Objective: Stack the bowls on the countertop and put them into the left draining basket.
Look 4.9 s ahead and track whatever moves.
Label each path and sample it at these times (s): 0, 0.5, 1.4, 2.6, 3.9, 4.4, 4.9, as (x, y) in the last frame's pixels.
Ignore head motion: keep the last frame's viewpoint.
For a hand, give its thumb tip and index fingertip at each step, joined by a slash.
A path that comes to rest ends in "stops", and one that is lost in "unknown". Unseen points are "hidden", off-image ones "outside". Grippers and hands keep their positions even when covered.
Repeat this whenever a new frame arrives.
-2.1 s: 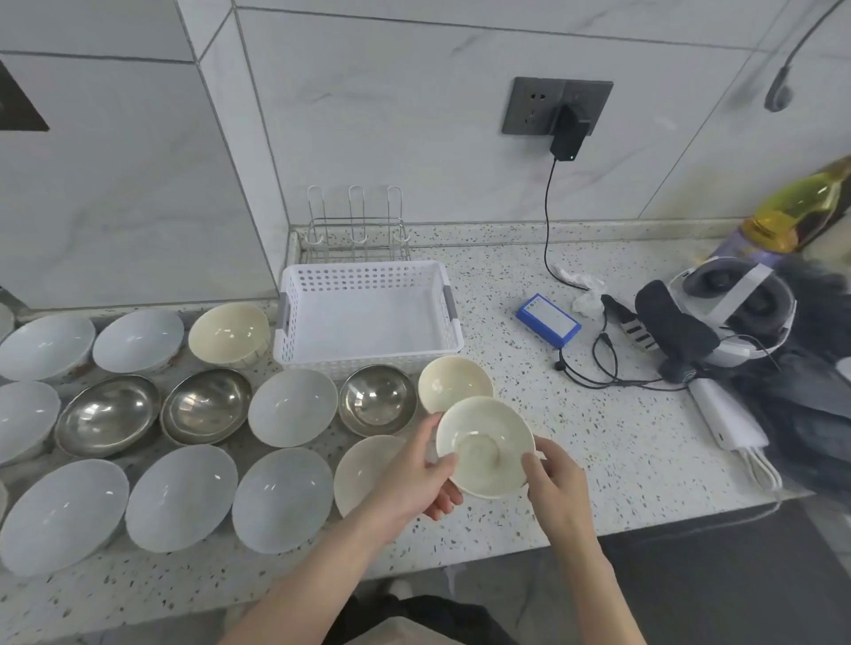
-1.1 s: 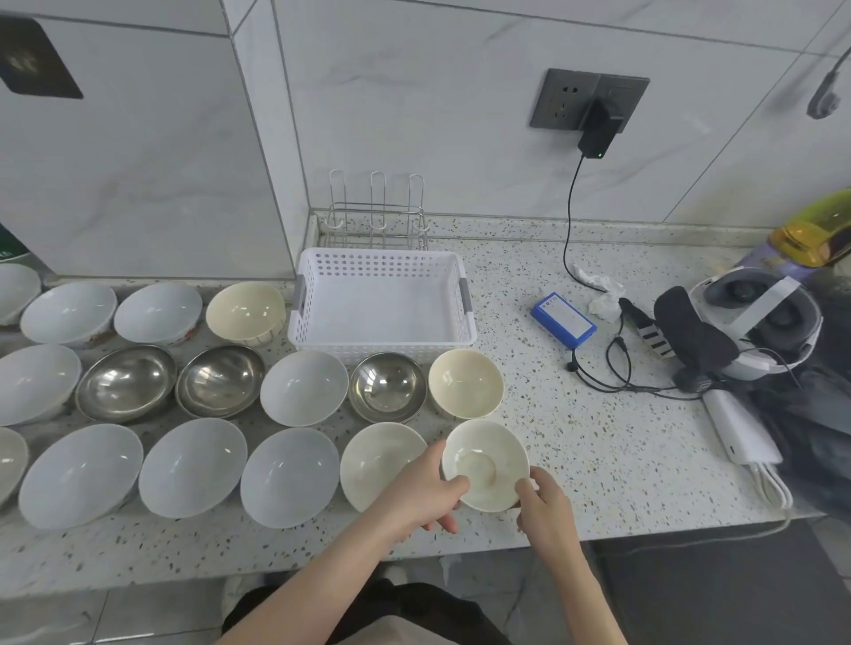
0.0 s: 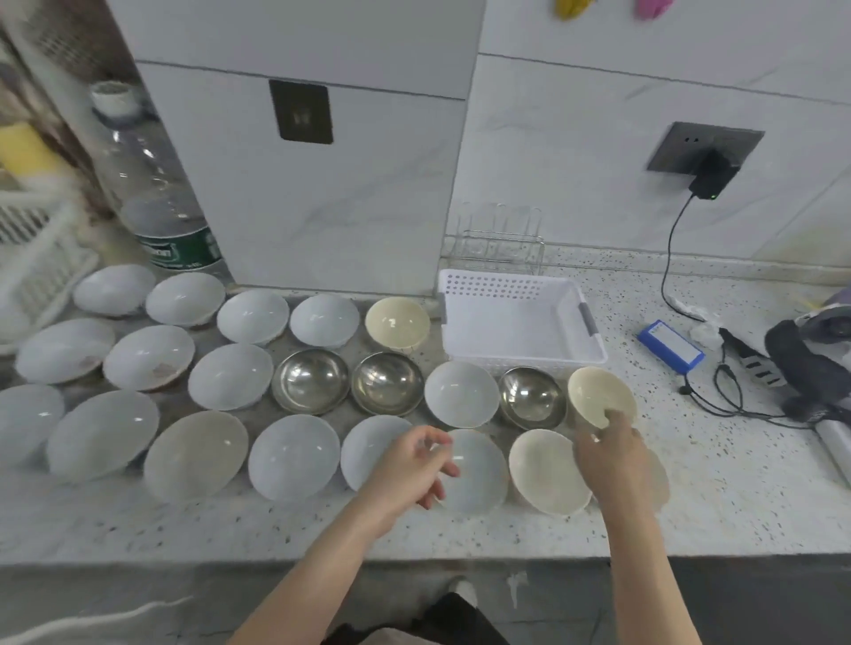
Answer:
left hand: (446, 446)/(452, 442) (42, 513)/(54, 513) outside outside outside outside outside
right hand: (582, 421)/(604, 412) (143, 478)/(143, 473) outside outside outside outside outside

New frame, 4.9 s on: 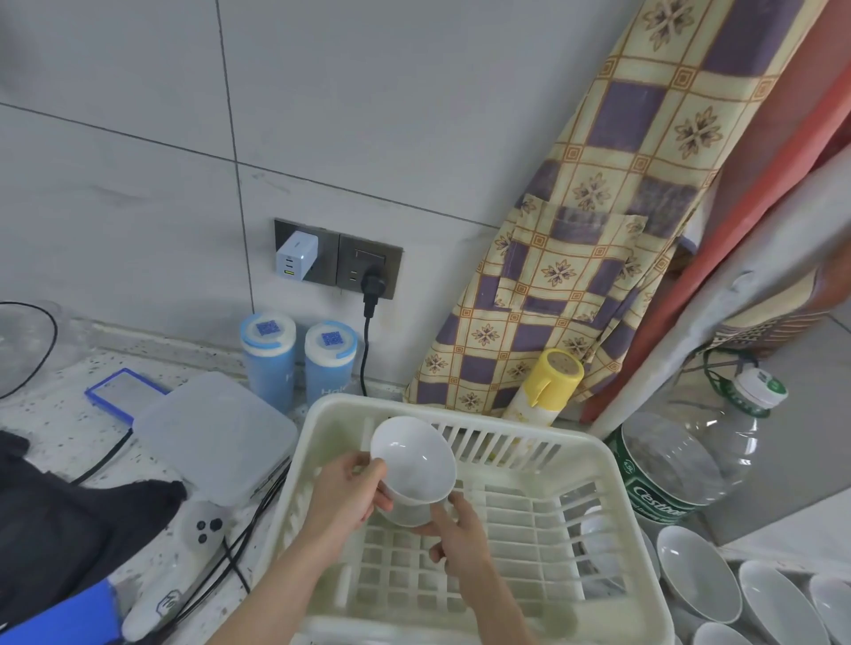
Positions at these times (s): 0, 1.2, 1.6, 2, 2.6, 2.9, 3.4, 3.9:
small bluish-white bowl: (414, 459) (416, 477) (413, 480) (413, 478) (419, 495) stops
left hand: (377, 472)/(388, 470) (400, 487)/(386, 443) (412, 503)/(386, 458) (405, 501)/(380, 450) (413, 506)/(413, 487) (437, 611)/(451, 618) outside outside
right hand: (433, 494)/(436, 491) (452, 496)/(444, 479) (451, 493)/(442, 500) (444, 504)/(430, 505) (464, 517)/(455, 511) outside outside outside

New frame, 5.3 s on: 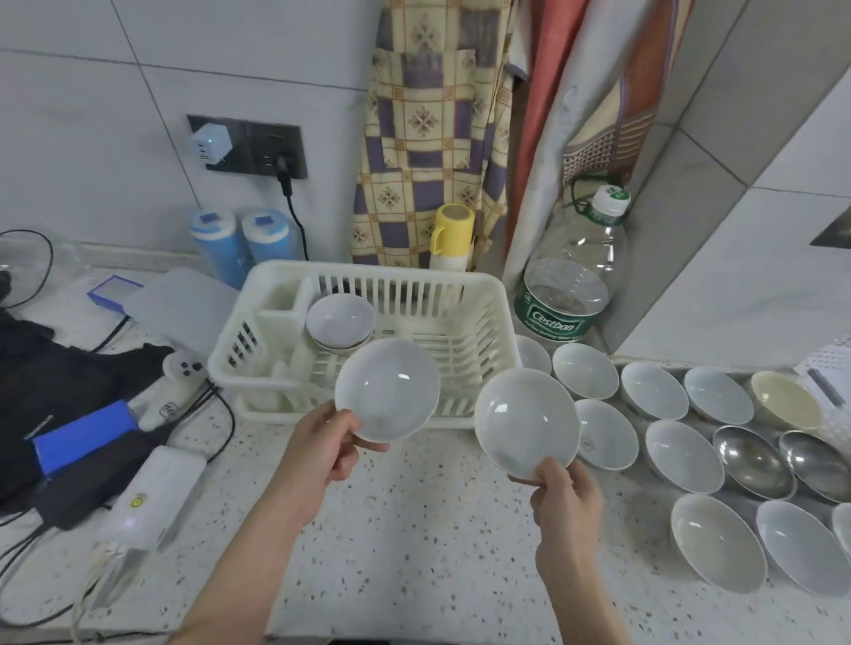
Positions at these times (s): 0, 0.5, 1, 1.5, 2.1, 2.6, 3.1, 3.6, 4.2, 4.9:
white ceramic bowl: (387, 388) (290, 325) (283, 275) (273, 272) (273, 278) (280, 283) (305, 285) (336, 296) (337, 305) (338, 306)
white ceramic bowl: (527, 423) (430, 321) (374, 293) (353, 296) (345, 310) (341, 312) (341, 327) stops
left hand: (355, 426)/(369, 407) (266, 361)/(273, 340) (270, 306)/(271, 289) (263, 302)/(268, 290) (264, 307)/(273, 299) (266, 312)/(274, 299) (284, 307)/(294, 303) (315, 304)/(311, 291) (316, 312)/(313, 302) (315, 319)/(316, 304)
right hand: (539, 473)/(534, 464) (444, 357)/(457, 324) (390, 316)/(404, 299) (364, 315)/(382, 305) (361, 323)/(372, 316) (357, 326)/(365, 315) (362, 294)/(369, 294) (367, 311)/(369, 305) (366, 311)/(370, 305) (368, 328)/(367, 326)

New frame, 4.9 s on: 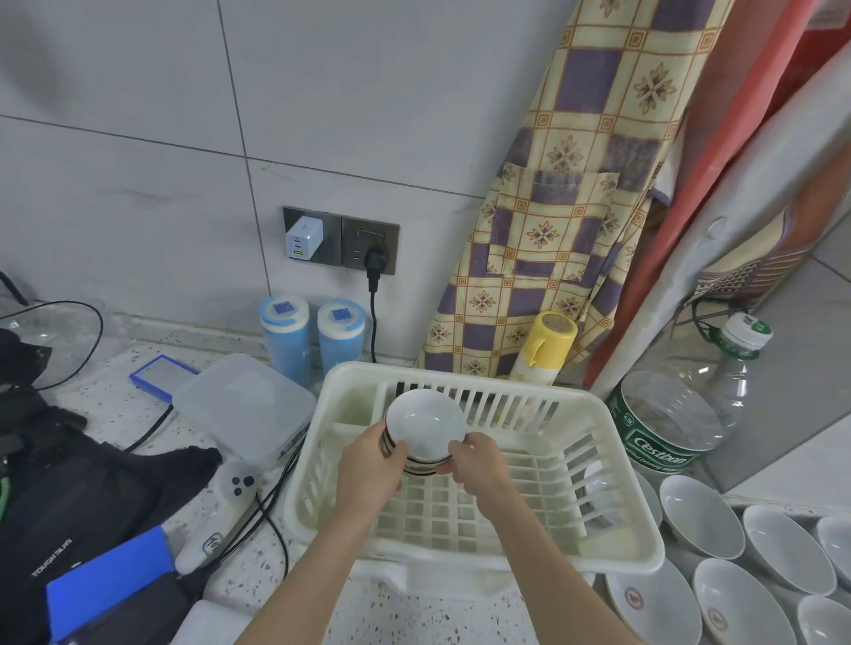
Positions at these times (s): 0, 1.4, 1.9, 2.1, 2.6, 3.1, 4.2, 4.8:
white bowl with red emblem: (654, 602) (654, 602) (660, 600) (660, 598) (682, 634) (656, 613) (456, 429) (443, 417)
white bowl with red emblem: (743, 605) (743, 605) (747, 616) (745, 615) (789, 644) (801, 570) (518, 443) (507, 446)
left hand: (400, 440)/(399, 420) (657, 606)/(653, 636) (649, 629)/(646, 636) (649, 635)/(651, 625) outside outside/(612, 610) (431, 459)/(434, 437) (421, 447)/(422, 427)
right hand: (457, 453)/(452, 446) (724, 600)/(708, 600) outside outside outside (791, 626)/(794, 629) (532, 464)/(521, 455) (529, 477)/(516, 465)

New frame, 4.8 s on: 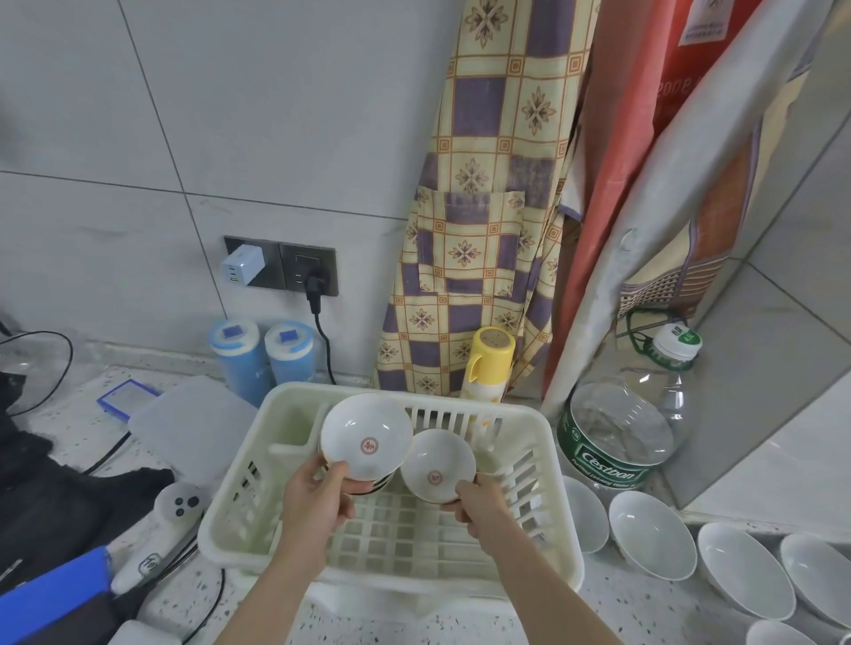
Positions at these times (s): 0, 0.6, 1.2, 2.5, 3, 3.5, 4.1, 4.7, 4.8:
white bowl with red emblem: (366, 436) (382, 434) (453, 445) (437, 459) (438, 460) (436, 469) stops
white bowl with red emblem: (437, 464) (437, 492) stops
left hand: (343, 467)/(348, 447) (358, 466)/(364, 455) (423, 450)/(426, 460) (416, 486)/(422, 487) (415, 483)/(422, 485) (472, 509)/(480, 524) (621, 597)/(622, 605) (567, 549)/(570, 537) (566, 552)/(566, 538)
right hand: (469, 496)/(460, 483) (473, 460)/(476, 449) (481, 471)/(481, 450) (462, 476)/(466, 469) (466, 477)/(460, 479) (605, 512)/(589, 502) (682, 607)/(675, 608) (658, 574)/(654, 570) (666, 579)/(656, 575)

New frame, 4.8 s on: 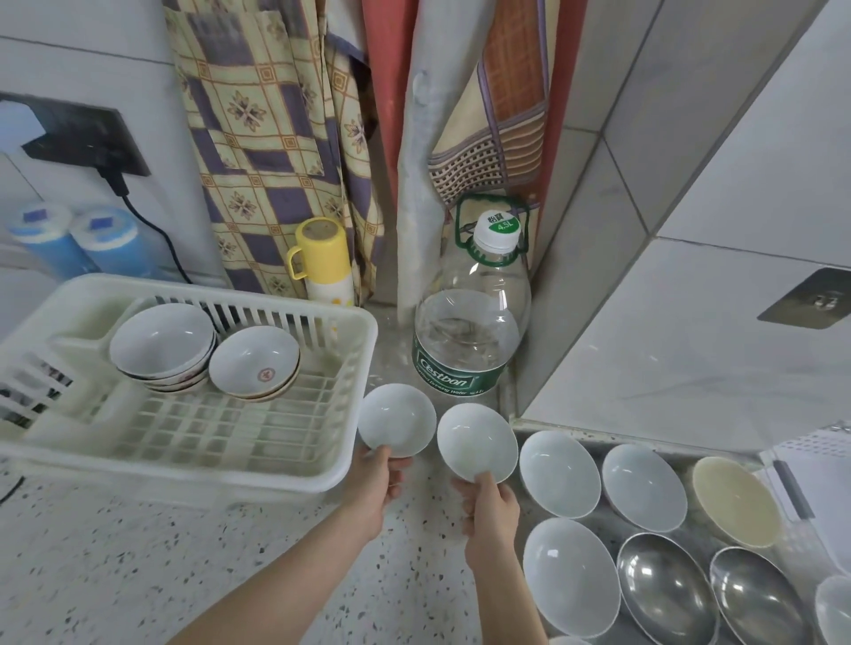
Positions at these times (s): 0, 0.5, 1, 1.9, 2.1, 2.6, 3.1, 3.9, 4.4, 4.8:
small white bowl: (398, 419) (417, 491) (320, 480) (112, 342) (122, 323) (137, 299) (138, 297) (150, 312) (189, 337) (222, 334)
white ceramic bowl: (477, 443) (501, 471) (370, 475) (91, 327) (84, 325) (41, 308) outside outside stops
left hand: (386, 453)/(391, 440) (392, 507)/(390, 486) (289, 501)/(299, 469) (102, 374)/(105, 353) (113, 358)/(122, 330) (132, 331)/(138, 310) (129, 332)/(140, 310) (140, 339)/(154, 325) (179, 347)/(194, 339) (183, 353)/(188, 310)
right hand: (476, 480)/(472, 477) (509, 505)/(507, 506) (442, 478)/(446, 486) (285, 364)/(274, 358) (285, 366)/(276, 364) (277, 363)/(280, 364) (271, 373)/(294, 353) (268, 364)/(309, 351) (239, 355)/(256, 338) (274, 372)/(261, 349)

